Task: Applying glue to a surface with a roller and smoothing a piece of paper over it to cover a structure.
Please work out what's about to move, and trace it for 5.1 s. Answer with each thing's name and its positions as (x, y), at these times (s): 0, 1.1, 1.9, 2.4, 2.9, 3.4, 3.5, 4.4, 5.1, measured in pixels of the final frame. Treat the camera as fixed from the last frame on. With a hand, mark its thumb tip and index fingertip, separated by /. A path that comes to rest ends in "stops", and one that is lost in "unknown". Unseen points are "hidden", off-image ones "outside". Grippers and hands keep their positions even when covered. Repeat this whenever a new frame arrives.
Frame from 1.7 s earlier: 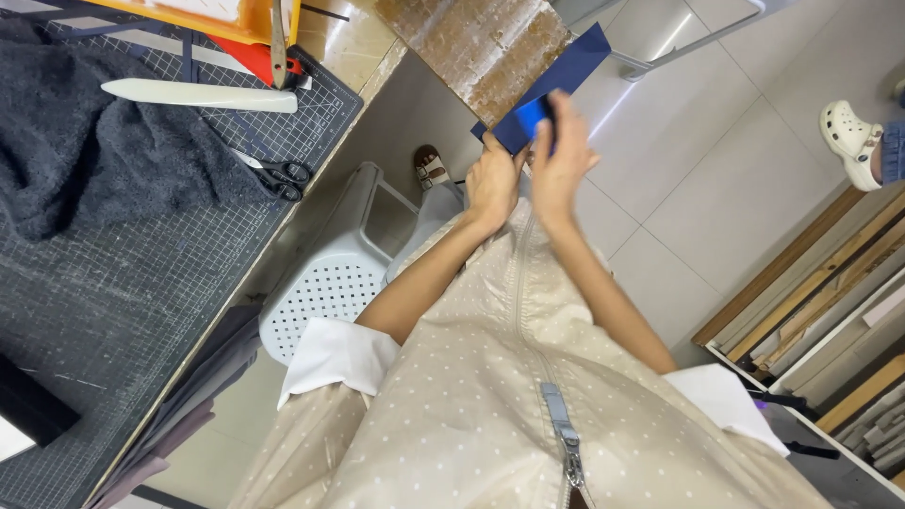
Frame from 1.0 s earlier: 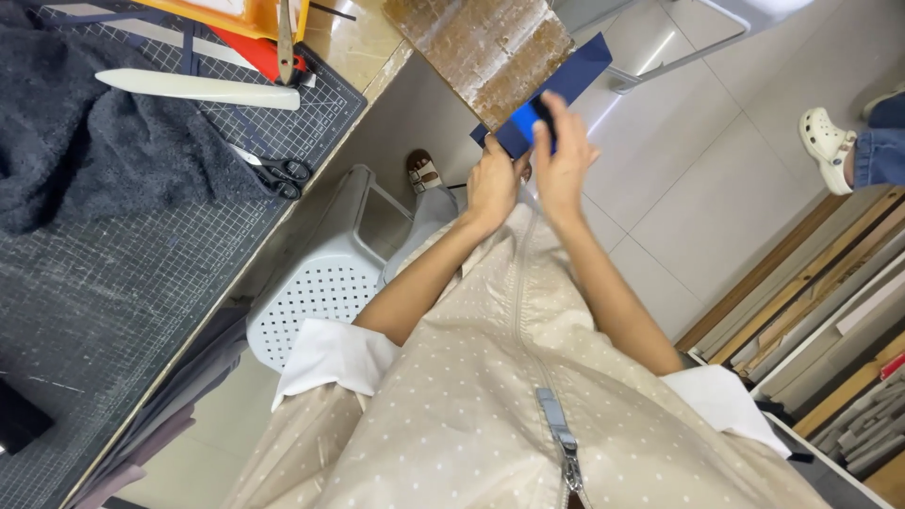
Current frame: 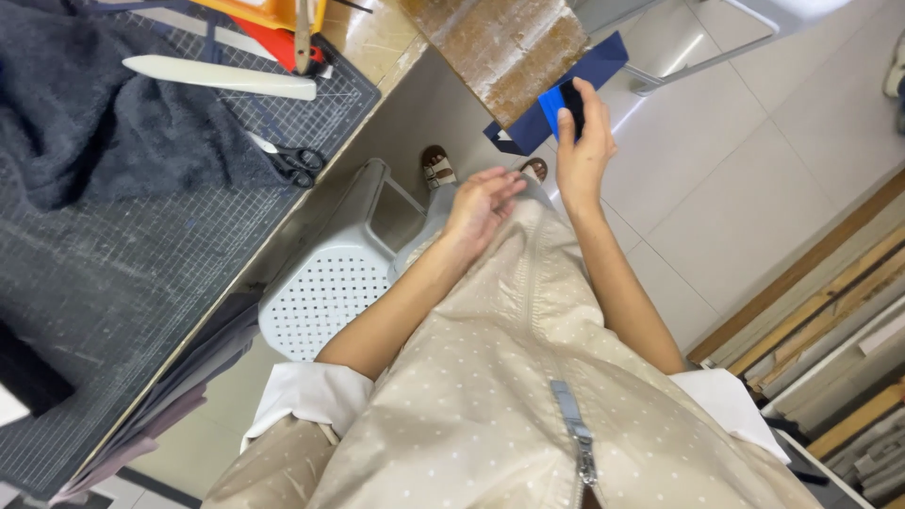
blue squeegee with black felt edge: (561, 107) (597, 91) (532, 132) (620, 46) (591, 70) (573, 82) (573, 73) (570, 69) (580, 90)
navy paper-covered box: (560, 93) (554, 105) (561, 101) (557, 106) (547, 112) (544, 117) (544, 116) (539, 119) (550, 110)
left hand: (511, 180)/(508, 169) (549, 157)/(502, 126) (542, 154)/(511, 141) (550, 143)/(504, 134) (545, 139)/(498, 134) (545, 139)/(498, 135) (545, 140)/(497, 135) (546, 143)/(505, 133) (542, 158)/(505, 141)
right hand: (571, 108)/(581, 83) (593, 110)/(602, 69) (542, 134)/(544, 103) (617, 55)/(629, 12) (594, 78)/(605, 43) (600, 67)/(584, 77) (616, 52)/(593, 65) (570, 101)/(551, 57) (570, 113)/(574, 72)

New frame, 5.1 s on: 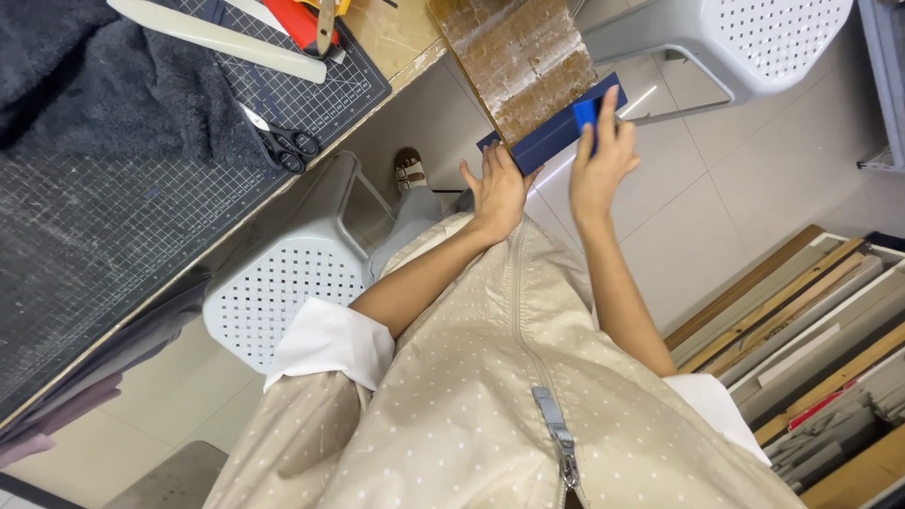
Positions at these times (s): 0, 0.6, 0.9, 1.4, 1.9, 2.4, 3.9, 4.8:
blue squeegee with black felt edge: (590, 119) (619, 105) (602, 106) (651, 90) (561, 190) (565, 200) (563, 197) (580, 188)
navy paper-covered box: (557, 131) (560, 129) (563, 129) (570, 125) (572, 134) (587, 134) (595, 137) (597, 141)
left hand: (539, 175)/(507, 153) (539, 171)/(506, 155) (540, 170)/(504, 153) (540, 172)/(499, 146) (589, 144)/(651, 89) (601, 134)/(632, 89) (606, 138)/(635, 91) (608, 137)/(638, 92)
right hand: (575, 138)/(589, 101) (593, 130)/(614, 95) (599, 120)/(613, 89) (648, 108)/(677, 77) (565, 181)/(569, 178) (548, 182)/(550, 184) (540, 182)/(546, 181) (560, 171)/(565, 170)

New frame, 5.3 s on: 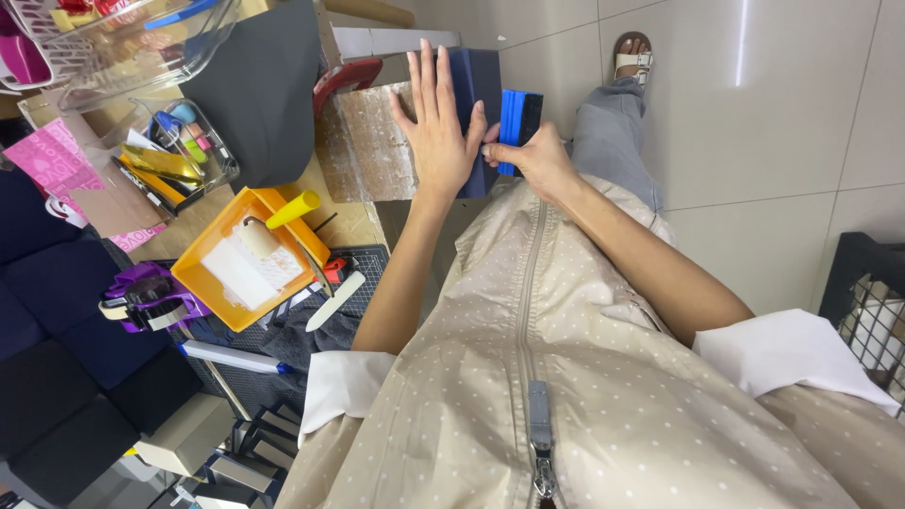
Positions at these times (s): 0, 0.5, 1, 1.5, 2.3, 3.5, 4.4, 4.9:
blue squeegee with black felt edge: (519, 127) (516, 96) (515, 74) (513, 52) (508, 23) (510, 40) (459, 61) (468, 188)
navy paper-covered box: (477, 113) (472, 111) (473, 110) (475, 109) (472, 105) (474, 117) (467, 130) (457, 131)
left hand: (481, 100)/(442, 51) (466, 95)/(434, 51) (459, 95)/(437, 54) (461, 95)/(441, 56) (461, 95)/(443, 58) (460, 98)/(435, 58) (512, 187)/(438, 171) (508, 186)/(403, 185)
right hand: (480, 148)/(486, 143) (476, 119)/(482, 112) (474, 101)/(481, 93) (472, 78)/(478, 70) (470, 50)/(474, 44) (480, 56)/(466, 49) (469, 63)/(437, 39) (487, 150)/(435, 159)

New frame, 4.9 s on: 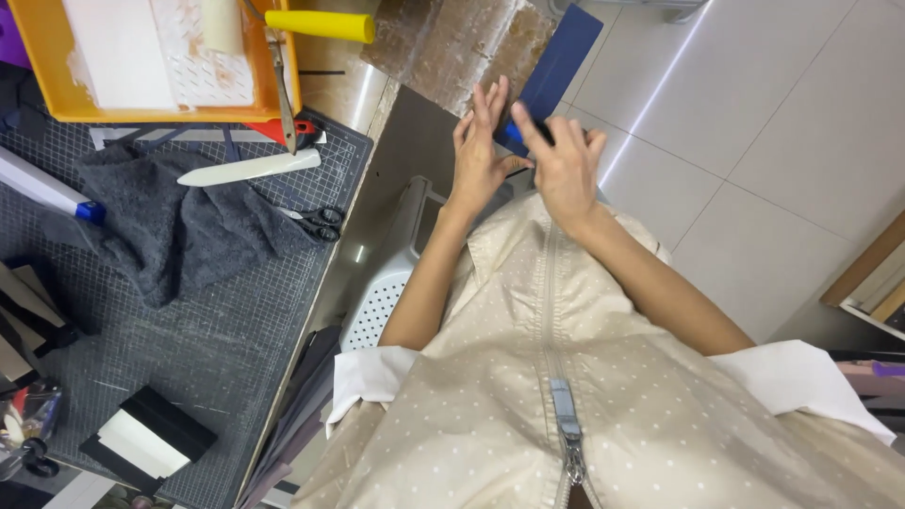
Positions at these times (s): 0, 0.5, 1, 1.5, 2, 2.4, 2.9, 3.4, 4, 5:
blue squeegee with black felt edge: (526, 134) (568, 71) (515, 140) (587, 15) outside (642, 18) (585, 30) (567, 39) (583, 39) (554, 41)
navy paper-covered box: (550, 79) (544, 83) (551, 74) (543, 77) (548, 75) (552, 96) (537, 104) stops
left hand: (537, 160)/(476, 87) (539, 163)/(478, 89) (524, 148)/(480, 84) (539, 164)/(484, 88) (534, 163)/(491, 84) (604, 57)/outside (577, 68)/outside (579, 79)/outside (573, 86)/outside (584, 80)/(588, 72)
right hand: (555, 116)/(538, 83) (552, 95)/(571, 72) (537, 140)/(502, 110) (614, 23)/outside outside (636, 26)/outside (591, 24)/(579, 20) (571, 36)/(559, 35) (582, 37)/(566, 34) (567, 26)/(534, 37)

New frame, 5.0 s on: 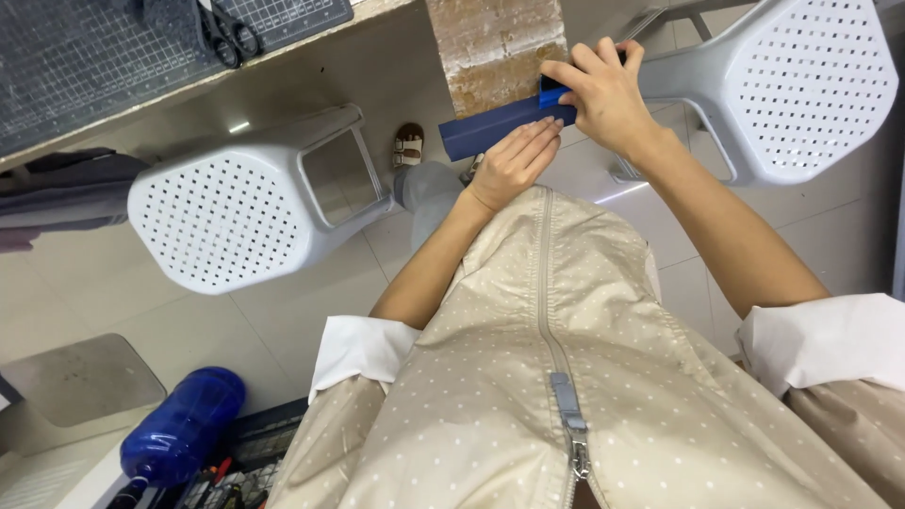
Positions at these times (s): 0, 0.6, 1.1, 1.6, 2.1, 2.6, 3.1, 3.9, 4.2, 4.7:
blue squeegee with black felt edge: (554, 92) (476, 117) (544, 96) (474, 121) (580, 95) (483, 137) (458, 138) (540, 116) (599, 130) (544, 206)
navy paper-covered box: (505, 127) (508, 122) (519, 123) (523, 121) (528, 119) (524, 120) (524, 126) (516, 126) (516, 121) (509, 146)
left hand: (553, 137)/(559, 135) (535, 152)/(540, 160) (506, 147)/(454, 120) (502, 147)/(460, 120) (489, 155)/(462, 127) (491, 165)/(465, 136) (481, 168)/(466, 144) (477, 161)/(460, 137) (477, 161)/(456, 130) (496, 185)/(480, 162)
right hand: (570, 91)/(545, 73) (496, 109)/(465, 96) (562, 99)/(538, 76) (498, 115)/(468, 98) (558, 102)/(575, 57) (495, 136)/(506, 101) (451, 141)/(469, 104) (535, 116)/(548, 83) (600, 112)/(633, 93) (548, 169)/(558, 129)

